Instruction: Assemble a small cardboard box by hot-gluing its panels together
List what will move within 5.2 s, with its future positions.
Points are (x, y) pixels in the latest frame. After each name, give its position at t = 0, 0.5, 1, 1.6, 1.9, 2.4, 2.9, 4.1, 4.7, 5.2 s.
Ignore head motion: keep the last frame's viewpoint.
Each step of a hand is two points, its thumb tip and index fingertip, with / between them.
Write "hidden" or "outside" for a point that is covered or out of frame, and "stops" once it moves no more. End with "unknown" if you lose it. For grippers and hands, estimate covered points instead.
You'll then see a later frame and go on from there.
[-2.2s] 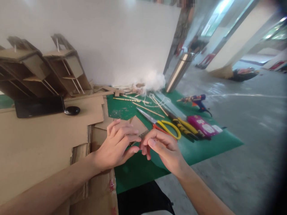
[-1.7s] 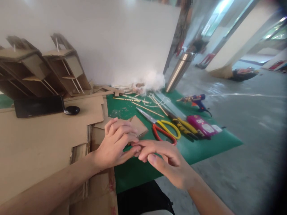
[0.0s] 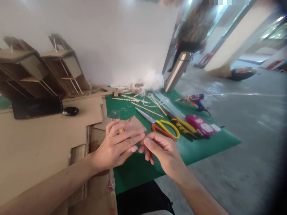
left hand: (135, 145)/(146, 137) (137, 149)/(148, 142) (138, 153)/(147, 149) (135, 145)/(138, 148) (130, 142)/(133, 146) (129, 143)/(134, 126) (131, 140)/(133, 123) (132, 142)/(136, 123) (128, 131)/(138, 123) (127, 130)/(136, 125)
right hand: (144, 138)/(143, 148) (150, 139)/(146, 140) (149, 144)/(144, 148) (143, 145)/(136, 153) (142, 145)/(134, 150) (179, 167)/(177, 171) unknown

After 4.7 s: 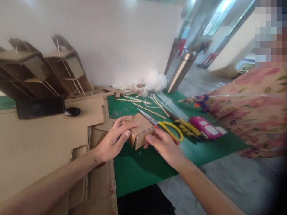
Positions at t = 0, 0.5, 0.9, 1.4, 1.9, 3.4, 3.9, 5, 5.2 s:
left hand: (130, 133)/(140, 124) (129, 132)/(138, 126) (130, 132)/(138, 128) (130, 133)/(138, 130) (129, 133)/(138, 130) (128, 130)/(138, 126) (129, 128)/(134, 128) (134, 135)/(133, 119) (134, 135)/(132, 120)
right hand: (145, 135)/(143, 136) (145, 136)/(143, 138) (144, 137)/(141, 138) (145, 138)/(141, 139) (145, 139)/(141, 139) (146, 136)/(141, 134) (145, 137)/(147, 134) (147, 132)/(149, 126) (147, 132)/(149, 125)

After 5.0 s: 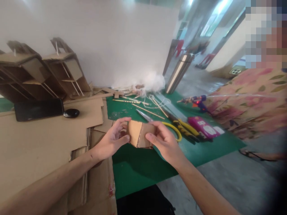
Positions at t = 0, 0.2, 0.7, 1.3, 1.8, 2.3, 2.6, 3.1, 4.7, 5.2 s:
small cardboard box: (141, 134) (141, 134) (140, 133) (138, 133) (134, 133) (132, 124) (133, 125) (132, 127) (134, 130) (134, 130)
left hand: (133, 136)/(131, 120) (133, 136)/(131, 121) (132, 134)/(130, 118) (129, 132)/(131, 123) (133, 134)/(131, 124) (127, 124)/(128, 118) (127, 126)/(128, 117) (128, 127)/(128, 117) (132, 131)/(132, 121) (132, 131)/(131, 121)
right hand: (146, 133)/(147, 127) (145, 133)/(147, 126) (144, 132)/(145, 124) (139, 131)/(135, 122) (135, 129)/(131, 119) (139, 133)/(134, 126) (140, 133)/(136, 132) (139, 134)/(138, 133) unknown

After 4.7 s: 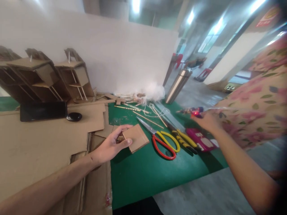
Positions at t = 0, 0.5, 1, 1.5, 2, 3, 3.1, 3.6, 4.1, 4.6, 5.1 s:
blue hot glue gun: hidden hidden (206, 120) (164, 141) (156, 143) (160, 146) (157, 147) (161, 145) (159, 143) (158, 141) (160, 141)
left hand: (133, 138)/(133, 128) (133, 139)/(133, 128) (131, 134)/(130, 126) stops

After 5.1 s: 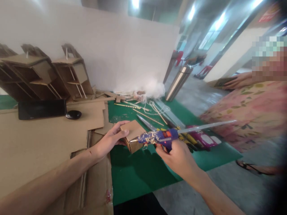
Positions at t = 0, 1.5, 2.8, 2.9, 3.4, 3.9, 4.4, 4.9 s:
blue hot glue gun: (160, 138) (165, 137) (170, 134) (171, 134) (174, 133) (175, 134) (177, 133) (177, 133)
right hand: (159, 144)/(169, 154) (163, 142)/(173, 151) (169, 142)/(174, 148) (170, 142)/(174, 147) (172, 141)/(181, 149) (173, 140)/(181, 148) (174, 139)/(183, 148) (176, 140)/(186, 148)

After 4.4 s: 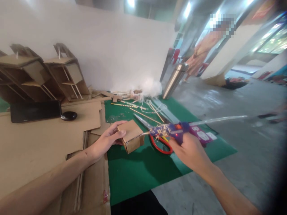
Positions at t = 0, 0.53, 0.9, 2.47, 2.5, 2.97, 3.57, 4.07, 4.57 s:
blue hot glue gun: (172, 131) (173, 131) (172, 130) (234, 83) (229, 84) (189, 106) stops
right hand: (170, 137)/(178, 145) (172, 137)/(182, 146) (171, 137)/(181, 145) (210, 91)/(240, 83) (210, 91)/(240, 83) (185, 111)/(189, 107) (189, 111)/(192, 109) (163, 134)/(157, 137) (148, 135)/(150, 142)

